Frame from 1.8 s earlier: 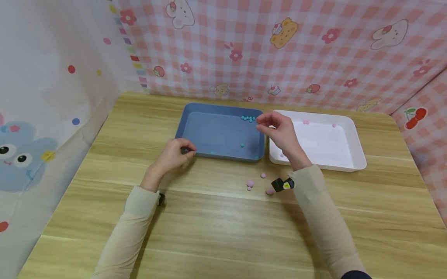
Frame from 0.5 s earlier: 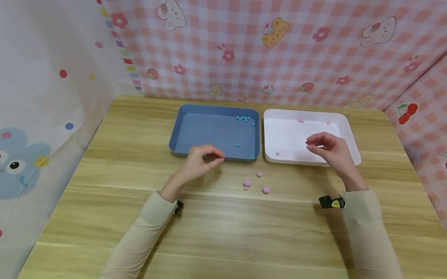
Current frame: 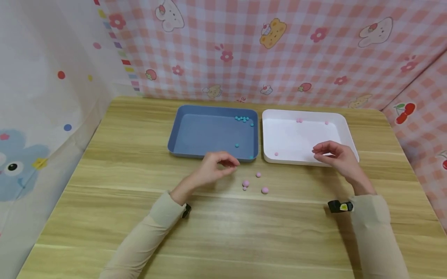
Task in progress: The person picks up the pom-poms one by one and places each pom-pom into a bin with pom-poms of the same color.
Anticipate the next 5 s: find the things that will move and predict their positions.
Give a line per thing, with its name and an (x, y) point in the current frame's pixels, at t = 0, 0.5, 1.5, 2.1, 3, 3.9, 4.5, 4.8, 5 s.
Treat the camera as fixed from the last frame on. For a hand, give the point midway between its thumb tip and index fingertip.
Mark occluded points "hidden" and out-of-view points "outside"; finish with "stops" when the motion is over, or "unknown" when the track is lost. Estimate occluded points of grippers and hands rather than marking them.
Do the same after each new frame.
large pink pom-pom: (245, 183) (246, 183) (247, 183) (249, 181) (262, 164) (276, 153) (289, 143) (296, 135) (300, 130)
left hand: (235, 167) (248, 176) (248, 180) (249, 179) (262, 163) (273, 152) (287, 141) (293, 134) (297, 129)
right hand: (309, 152) (311, 156) (311, 157) (310, 157) (310, 159) (321, 161) stops

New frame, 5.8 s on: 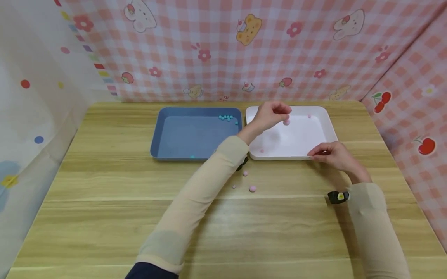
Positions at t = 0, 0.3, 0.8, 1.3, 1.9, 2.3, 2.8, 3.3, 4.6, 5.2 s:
large pink pom-pom: (286, 122) (289, 154) stops
tiny pink pom-pom: (233, 186) (233, 186) (233, 186) (233, 186) (233, 186) (233, 186) hidden hidden hidden (260, 152)
left hand: (286, 115) (283, 114) (271, 121) (261, 134) (247, 152) (239, 169) (240, 181) (235, 183) (242, 176) (259, 151)

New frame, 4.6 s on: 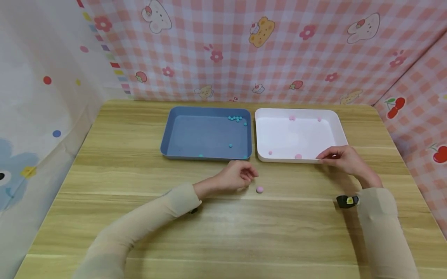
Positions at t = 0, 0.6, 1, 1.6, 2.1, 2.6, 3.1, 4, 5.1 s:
tiny pink pom-pom: hidden (270, 153) (280, 145) (288, 131) (296, 125) (300, 122) (299, 155) stops
left hand: (250, 177) (268, 153) (278, 143) (286, 130) (294, 123) (297, 120) (295, 119) (285, 126) (271, 150)

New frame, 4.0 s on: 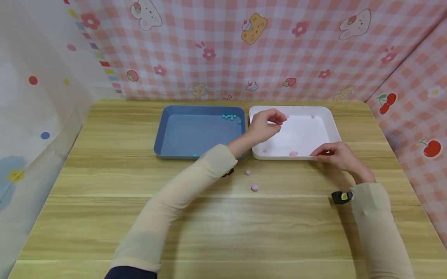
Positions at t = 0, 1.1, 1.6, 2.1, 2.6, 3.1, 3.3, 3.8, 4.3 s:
medium pink pom-pom: (247, 172) (247, 172) (247, 172) (247, 172) (249, 174) (250, 175) (251, 174) (261, 164) (271, 143)
left hand: (279, 124) (265, 148) (258, 163) (253, 171) (251, 172) (250, 172) (251, 172) (263, 161) (270, 141)

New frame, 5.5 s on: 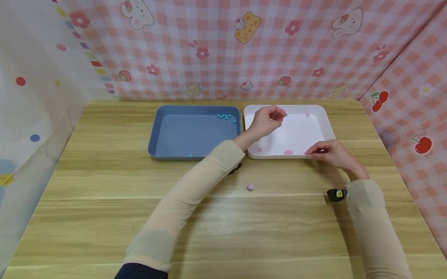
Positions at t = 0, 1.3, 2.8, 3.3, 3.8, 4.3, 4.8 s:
large pink pom-pom: (251, 187) (251, 187) (251, 187) (250, 187) (253, 183) (264, 161) (275, 138)
left hand: (280, 119) (282, 124) (254, 179) (252, 183) (254, 180) (264, 159) (274, 136)

